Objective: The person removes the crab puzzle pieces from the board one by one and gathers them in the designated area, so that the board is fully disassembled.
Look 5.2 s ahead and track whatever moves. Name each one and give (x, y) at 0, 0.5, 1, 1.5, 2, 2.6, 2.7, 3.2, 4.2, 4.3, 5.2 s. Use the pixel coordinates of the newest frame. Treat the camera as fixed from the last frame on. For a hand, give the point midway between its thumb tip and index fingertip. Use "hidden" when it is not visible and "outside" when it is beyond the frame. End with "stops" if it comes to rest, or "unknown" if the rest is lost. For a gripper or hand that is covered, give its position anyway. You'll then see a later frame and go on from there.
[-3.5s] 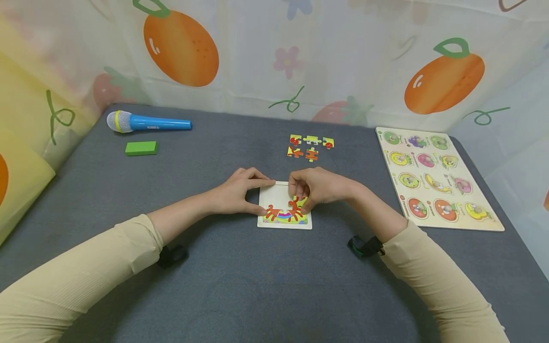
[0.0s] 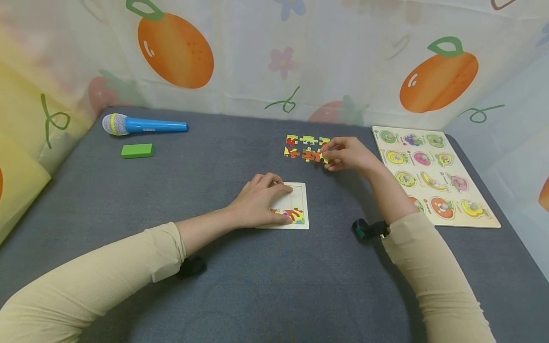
left hand: (287, 204) (286, 204) (287, 205) (287, 205) (287, 205) (281, 203) (278, 201) (265, 202) stops
right hand: (316, 154) (326, 150) (325, 153) (325, 154) (325, 155) (321, 154) (318, 154) (301, 164) (270, 200) (269, 203) (269, 213)

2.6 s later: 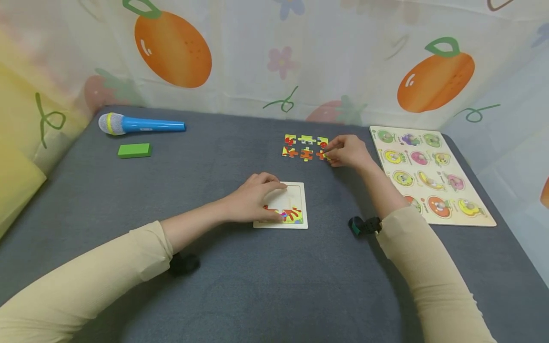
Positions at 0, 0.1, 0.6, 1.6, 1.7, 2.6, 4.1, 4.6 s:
left hand: (280, 202) (277, 201) (263, 202) (260, 204) (260, 204) (260, 204) (257, 213) (257, 212)
right hand: (319, 153) (317, 154) (300, 164) (268, 200) (268, 203) (267, 213) stops

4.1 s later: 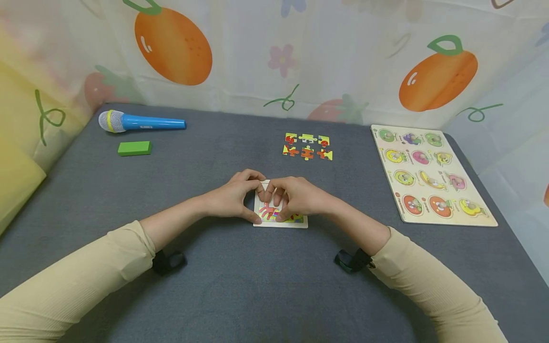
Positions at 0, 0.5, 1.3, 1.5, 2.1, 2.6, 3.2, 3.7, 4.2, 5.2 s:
red crab legs corner puzzle piece: (266, 212) (266, 212) (267, 209) (271, 202) (283, 173) (288, 164) stops
right hand: (268, 210) (264, 209) (265, 200) (269, 193) (283, 166) (286, 159) (285, 161) (284, 160) (285, 156) (277, 202)

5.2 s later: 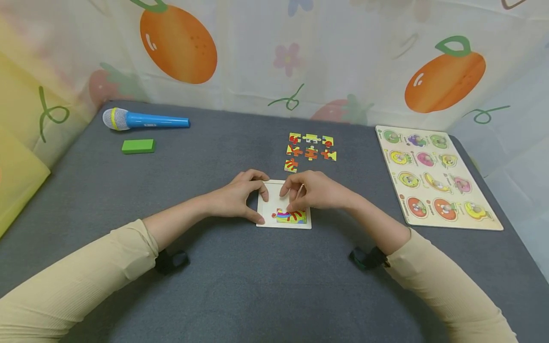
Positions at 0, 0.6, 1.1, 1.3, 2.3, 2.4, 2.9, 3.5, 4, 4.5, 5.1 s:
rainbow striped puzzle piece: (282, 216) (282, 216) (282, 216) (282, 216) (282, 216) (282, 215) (283, 215) (283, 214) (283, 208) (298, 184) (311, 171)
right hand: (280, 203) (280, 214) (281, 217) (281, 217) (281, 216) (281, 216) (280, 211) (281, 209) (280, 202) (294, 178) (309, 167)

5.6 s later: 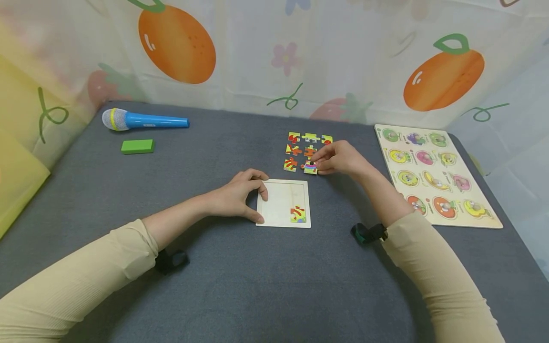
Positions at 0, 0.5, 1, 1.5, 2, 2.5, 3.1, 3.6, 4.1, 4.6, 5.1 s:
right hand: (309, 164) (308, 166) (307, 166) (310, 156) (304, 166) (292, 192) (293, 207) stops

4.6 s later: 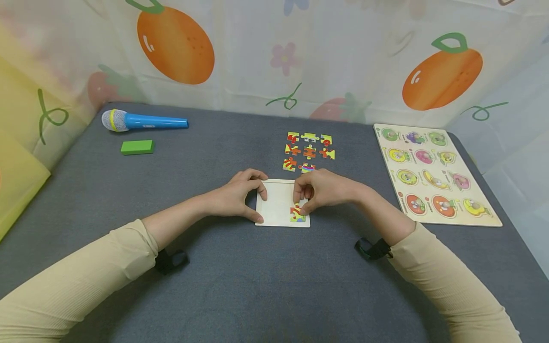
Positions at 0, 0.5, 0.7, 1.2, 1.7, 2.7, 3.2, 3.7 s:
yellow crab legs corner puzzle piece with blue spot: (298, 214) (298, 214) (298, 214) (298, 211) (308, 196) (330, 169) stops
right hand: (294, 209) (294, 208) (294, 208) (293, 205) (303, 190) (327, 161) (325, 165) (325, 167)

